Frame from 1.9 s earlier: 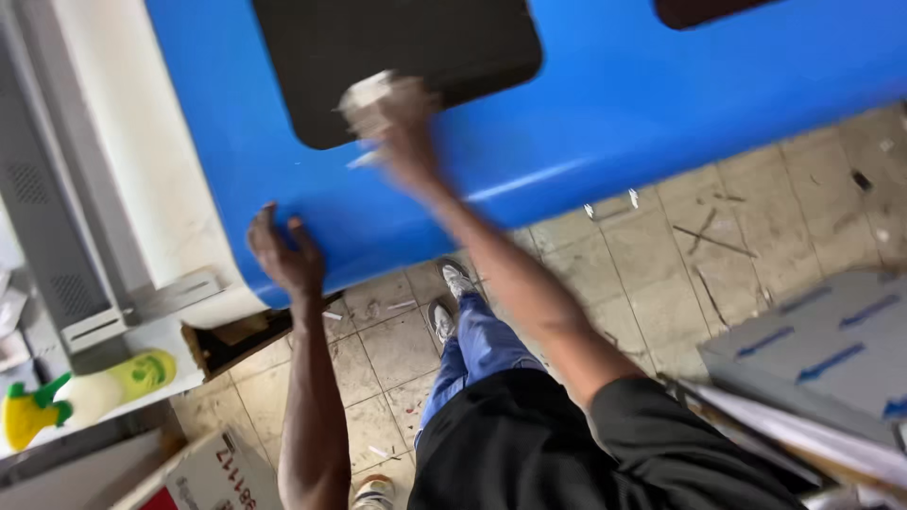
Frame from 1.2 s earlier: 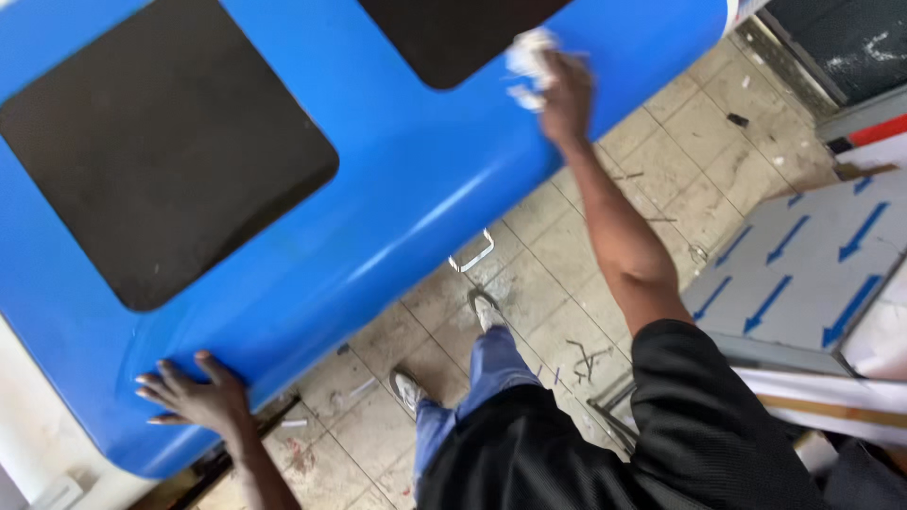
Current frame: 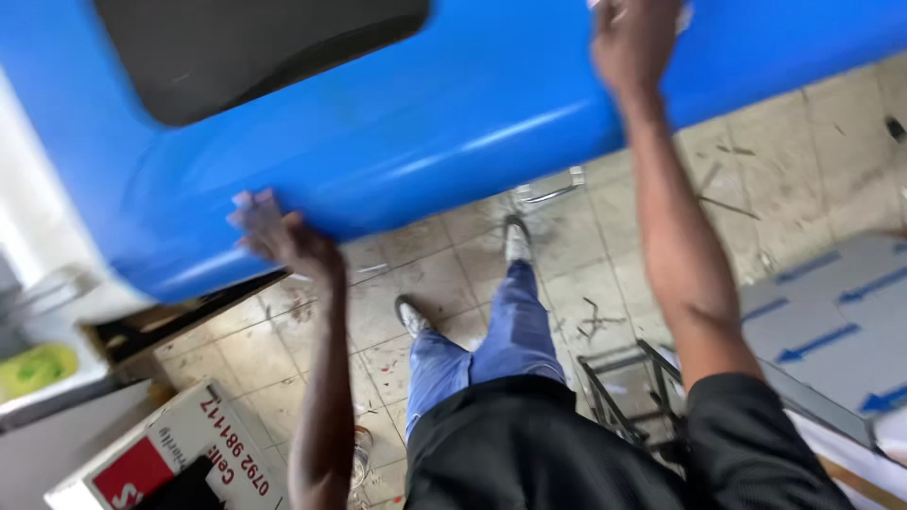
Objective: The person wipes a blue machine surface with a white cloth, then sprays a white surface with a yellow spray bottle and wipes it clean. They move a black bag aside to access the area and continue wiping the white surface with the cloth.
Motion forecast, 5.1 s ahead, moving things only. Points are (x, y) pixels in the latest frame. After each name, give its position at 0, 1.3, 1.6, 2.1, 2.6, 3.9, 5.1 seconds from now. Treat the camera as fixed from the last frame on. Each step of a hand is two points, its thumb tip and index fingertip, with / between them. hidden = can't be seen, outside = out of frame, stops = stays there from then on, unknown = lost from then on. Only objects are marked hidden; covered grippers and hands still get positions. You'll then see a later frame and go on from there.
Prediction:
stained off-white rag: (683, 17) (296, 219) (506, 142) (249, 244) (517, 154) (459, 209) (610, 120)
left hand: (280, 218)/(256, 195) (117, 237)/(88, 215) (146, 254)/(126, 229) (130, 246)/(121, 223) (427, 155)/(418, 123) (185, 194)/(153, 161) (360, 252)/(363, 219)
right hand: outside/(611, 3) (313, 234)/(317, 229) (502, 173)/(520, 139) (258, 267)/(248, 245) (509, 174)/(510, 148) (482, 210)/(503, 213) (592, 136)/(638, 104)

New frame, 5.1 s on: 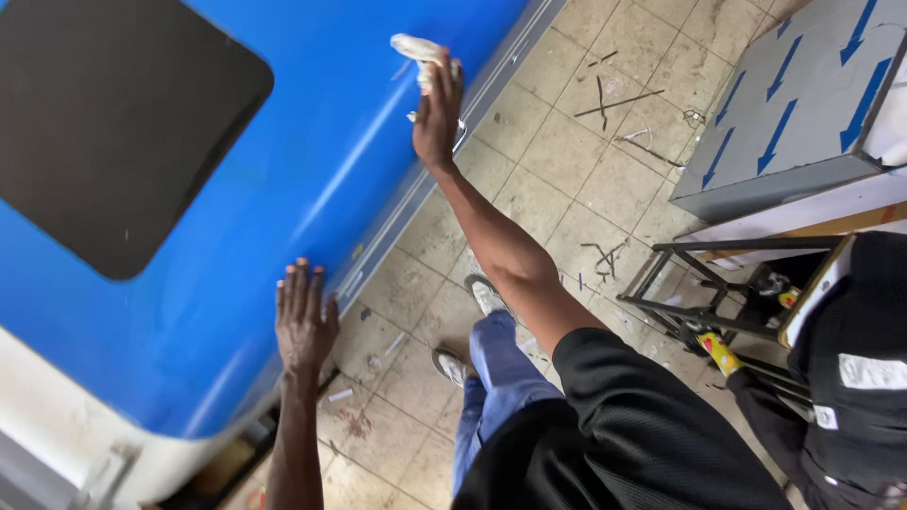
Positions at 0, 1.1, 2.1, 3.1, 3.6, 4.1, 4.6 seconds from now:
stained off-white rag: (425, 60) hidden outside outside outside outside outside
left hand: (334, 295)/(318, 266) (396, 108)/(365, 79) (399, 107)/(374, 84) (394, 94)/(367, 76) outside outside outside

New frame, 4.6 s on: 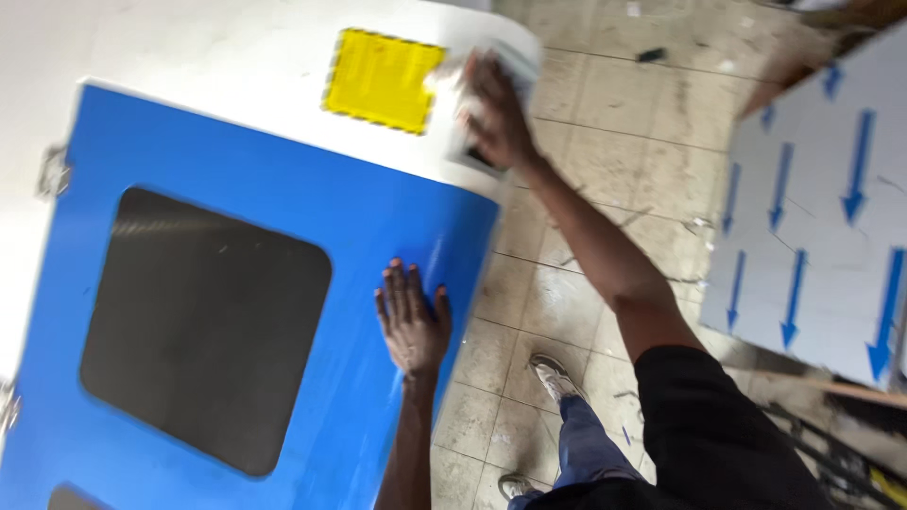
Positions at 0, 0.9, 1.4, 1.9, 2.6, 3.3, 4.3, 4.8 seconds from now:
stained off-white rag: (456, 78) (319, 73) (343, 93) (379, 172) (348, 266) (319, 365) (285, 269) (128, 313)
left hand: (443, 296)/(412, 272) (449, 280)/(418, 256) (427, 275)/(407, 269) (430, 276)/(415, 275) outside outside outside outside
right hand: (445, 114)/(449, 49) (293, 101)/(281, 29) (346, 118)/(335, 78) (385, 203)/(379, 177) (362, 292)/(356, 276) (359, 379)/(324, 377) (316, 295)/(288, 281) (143, 342)/(114, 332)

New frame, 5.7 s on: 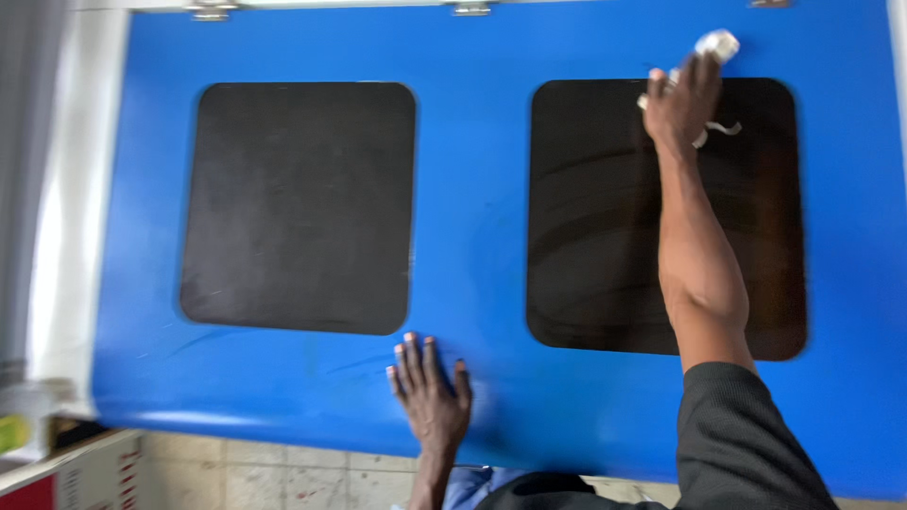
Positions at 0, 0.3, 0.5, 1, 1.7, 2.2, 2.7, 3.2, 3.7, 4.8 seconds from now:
stained off-white rag: (706, 60) (467, 142) (427, 265) (405, 327) (466, 328) (285, 362) (553, 366) (504, 345) (187, 354) (345, 376)
left hand: (461, 371)/(429, 344) (471, 360)/(441, 338) (461, 356)/(435, 337) (471, 397)/(440, 358) (221, 342)/(204, 331) (192, 352)/(182, 334) (276, 379)/(236, 363) (326, 404)/(328, 395) (138, 369)/(123, 348) (156, 378)/(130, 361)
right hand: (656, 56)/(698, 38) (453, 168)/(451, 131) (430, 298)/(421, 266) (429, 369)/(415, 336) (475, 346)/(486, 321) (315, 375)/(309, 348) (552, 373)/(568, 352) (500, 360)/(514, 339) (224, 373)/(212, 341) (373, 388)/(367, 369)

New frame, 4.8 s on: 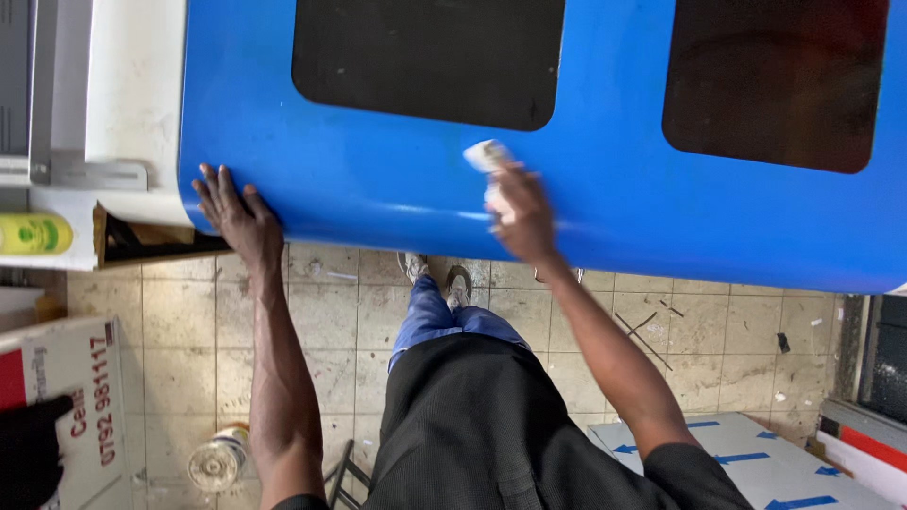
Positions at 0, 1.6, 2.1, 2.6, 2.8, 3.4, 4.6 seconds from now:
stained off-white rag: (493, 170) (248, 167) (75, 137) (75, 137) (75, 137) (75, 137) outside
yellow spray bottle: (28, 234) (7, 215) outside outside outside outside outside
left hand: (247, 181)/(216, 157) (27, 202)/outside outside outside outside outside outside
right hand: (490, 202)/(491, 179) (269, 170)/(293, 139) outside outside outside unknown

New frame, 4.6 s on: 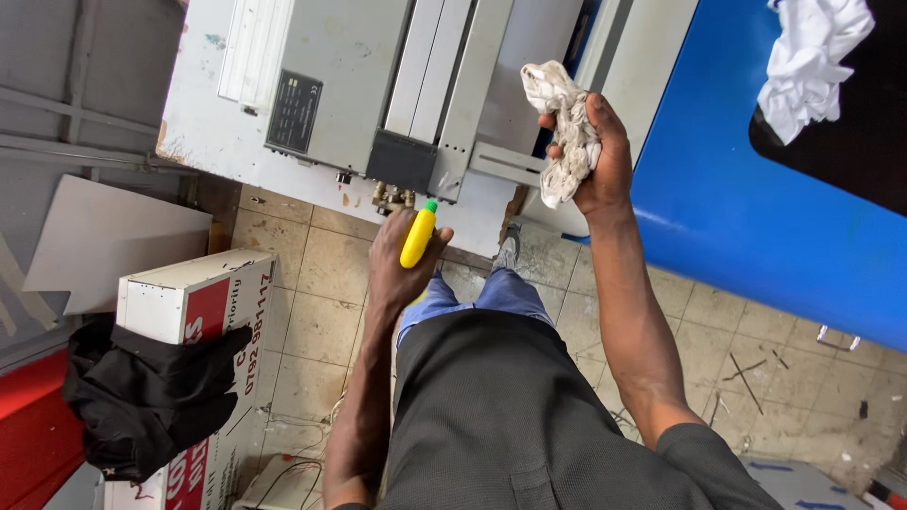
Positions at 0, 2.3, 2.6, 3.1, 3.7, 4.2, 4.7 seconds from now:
stained off-white rag: (563, 130) (469, 188) (482, 176) (490, 162) (465, 135) (490, 157) (513, 179)
yellow spray bottle: (418, 244) (364, 292) (381, 286) (412, 270) (402, 270) (349, 292) (385, 272)
left hand: (451, 239)/(430, 239) (390, 298)/(385, 284) (408, 291)/(402, 280) (441, 273)/(436, 261) (429, 269)/(423, 257) (376, 296)/(373, 277) (413, 271)/(408, 256)
right hand: (592, 107)/(578, 114) (530, 158)/(514, 165) (455, 215)/(459, 200) (449, 206)/(448, 204) (460, 107)/(462, 85) (471, 109)/(480, 132) (519, 201)/(515, 195)

